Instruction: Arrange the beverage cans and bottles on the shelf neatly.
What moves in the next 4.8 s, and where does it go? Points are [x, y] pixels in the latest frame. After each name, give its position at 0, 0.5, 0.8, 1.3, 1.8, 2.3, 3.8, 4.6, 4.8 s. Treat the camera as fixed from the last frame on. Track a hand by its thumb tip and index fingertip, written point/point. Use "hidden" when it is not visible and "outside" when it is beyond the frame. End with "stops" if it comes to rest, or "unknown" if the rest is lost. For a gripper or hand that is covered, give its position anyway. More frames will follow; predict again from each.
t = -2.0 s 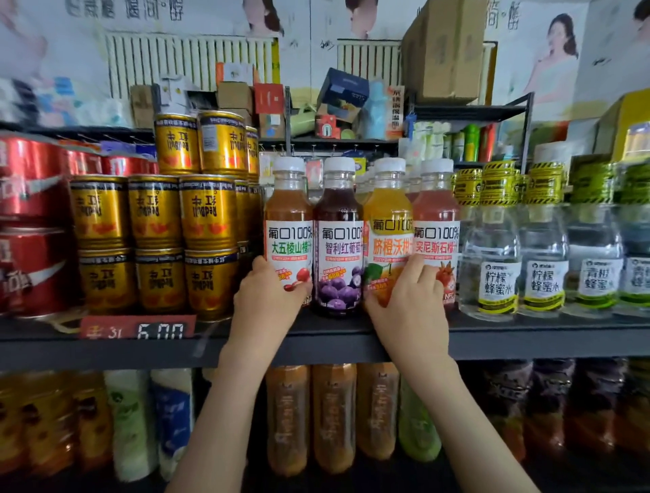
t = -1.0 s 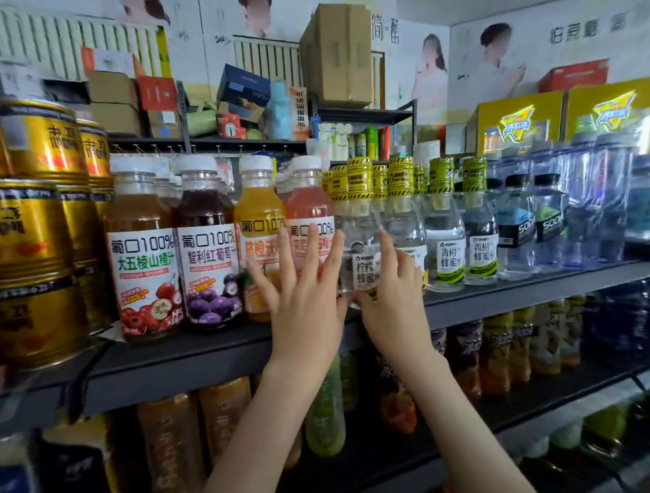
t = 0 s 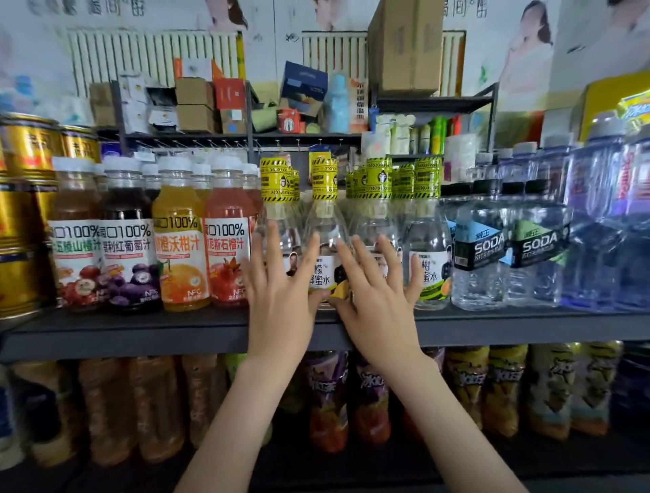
left hand: [320, 288]/[310, 231] [343, 291]/[338, 228] [362, 293]/[355, 229] [396, 297]/[392, 233] [434, 294]/[426, 230] [481, 296]/[490, 226] [640, 295]/[642, 226] outside outside
right hand: [339, 295]/[345, 243] [356, 297]/[367, 235] [409, 276]/[426, 232] [424, 287]/[437, 234] [475, 292]/[495, 236] [517, 289]/[534, 233] outside outside outside

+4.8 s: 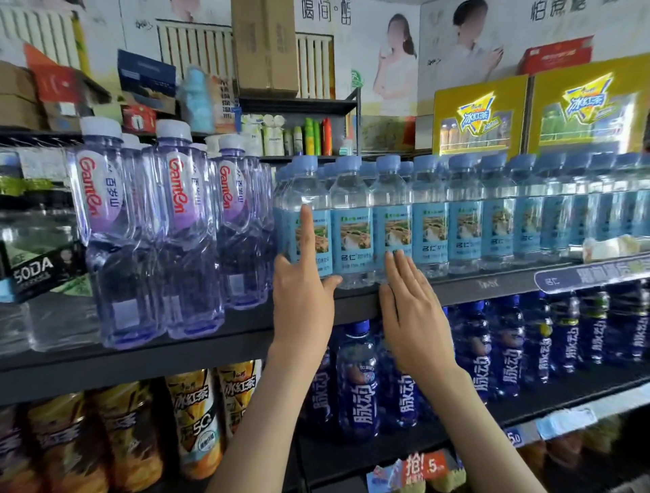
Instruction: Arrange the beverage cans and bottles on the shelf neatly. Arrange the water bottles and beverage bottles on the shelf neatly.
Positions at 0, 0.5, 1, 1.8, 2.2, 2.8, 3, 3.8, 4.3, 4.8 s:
left hand: [343, 269]/[306, 203] [381, 272]/[372, 209] [430, 267]/[434, 206] [468, 266]/[471, 214] [505, 267]/[513, 222] [578, 245]/[596, 200] [626, 244]/[640, 202] outside [641, 246]/outside outside
right hand: [381, 285]/[389, 251] [412, 273]/[418, 241] [472, 269]/[471, 239] [495, 266]/[491, 241] [543, 253]/[543, 227] [628, 229]/[628, 210] outside outside outside outside

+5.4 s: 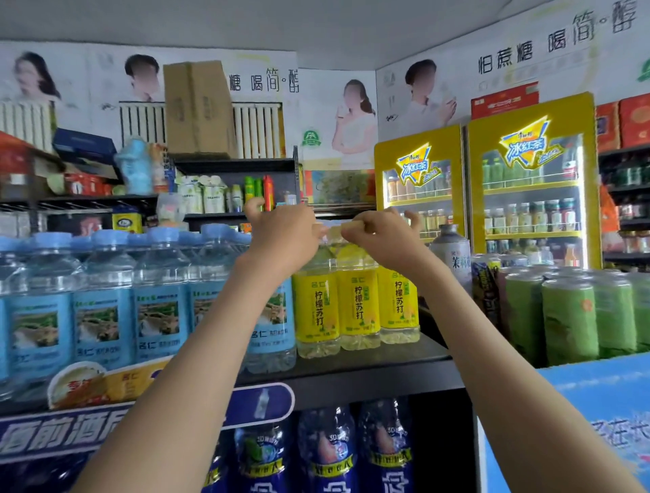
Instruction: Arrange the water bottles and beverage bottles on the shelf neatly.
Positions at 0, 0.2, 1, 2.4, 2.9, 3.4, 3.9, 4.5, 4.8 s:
left hand: [321, 212]/[309, 231] [319, 212]/[312, 231] [374, 305]/[361, 234] outside outside/[173, 488] outside outside/[164, 492] outside/[125, 488] outside
right hand: [346, 218]/[354, 234] [348, 218]/[353, 235] [374, 270]/[387, 263] outside/[428, 467] outside outside outside outside outside

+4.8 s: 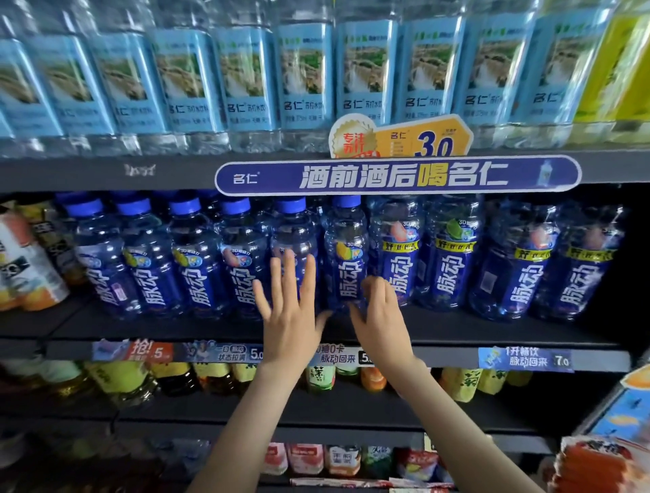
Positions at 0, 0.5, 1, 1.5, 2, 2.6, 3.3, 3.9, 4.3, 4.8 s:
left hand: [326, 307]/[303, 253] [298, 317]/[284, 253] [300, 312]/[287, 255] [224, 309]/[195, 257] [201, 307]/[194, 254] [130, 311]/[87, 258] [142, 300]/[108, 280] outside outside outside
right hand: [352, 304]/[360, 288] [336, 296]/[354, 282] [334, 297]/[349, 282] [261, 316]/[249, 286] [245, 327]/[239, 282] [147, 328]/[145, 294] [171, 339]/[145, 292] [25, 307]/[59, 270] [14, 300]/[51, 277] [19, 295]/[57, 280]

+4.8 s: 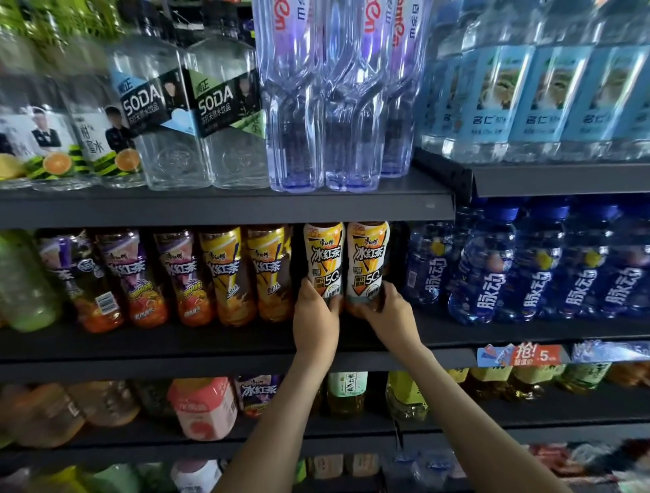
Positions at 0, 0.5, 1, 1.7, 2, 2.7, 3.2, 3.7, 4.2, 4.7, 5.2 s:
purple-label iced tea bottle: [81, 282] [81, 282] [81, 282] [81, 282] [94, 275] [104, 273] [100, 278] [111, 279] stops
purple-label iced tea bottle: [133, 278] [133, 278] [133, 278] [133, 278] [133, 278] [150, 272] [133, 277] [140, 277] stops
left hand: [336, 291]/[305, 277] [280, 304]/[262, 289] [250, 303]/[221, 289] [162, 311]/[130, 288] [113, 307]/[82, 297] [110, 303]/[89, 296] [77, 308]/[57, 288] [24, 303]/[3, 297] [17, 309]/outside outside outside
right hand: [354, 304]/[374, 288] [322, 325]/[337, 297] [270, 305]/[295, 281] [243, 314]/[260, 289] [158, 320]/[166, 293] [137, 308]/[169, 281] [116, 323]/[137, 293] [59, 326]/[76, 311] [46, 333]/[53, 311] outside outside

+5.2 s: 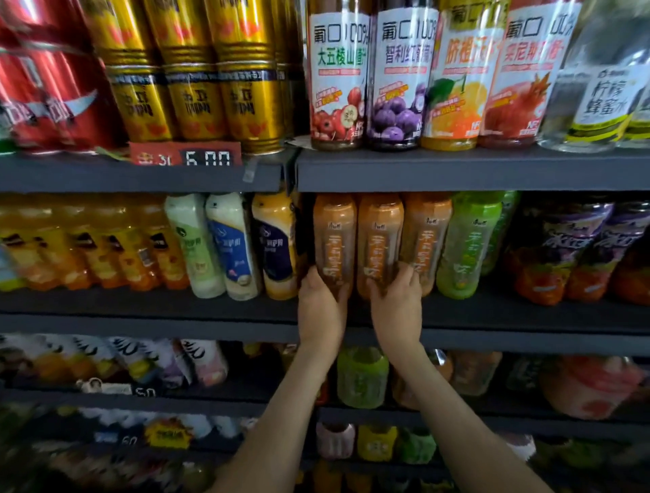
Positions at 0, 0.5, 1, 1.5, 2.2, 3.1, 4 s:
left hand: [344, 281]/[321, 266] [345, 277]/[320, 262] [252, 292]/[239, 282] [247, 280]/[225, 269] [198, 293]/[185, 280] [58, 354]/[40, 338] [149, 398]/[122, 358]
right hand: [371, 280]/[395, 264] [375, 278]/[398, 260] [292, 301]/[303, 274] [273, 281]/[301, 261] [235, 295]/[251, 270] [100, 364]/[107, 344] [185, 391]/[217, 375]

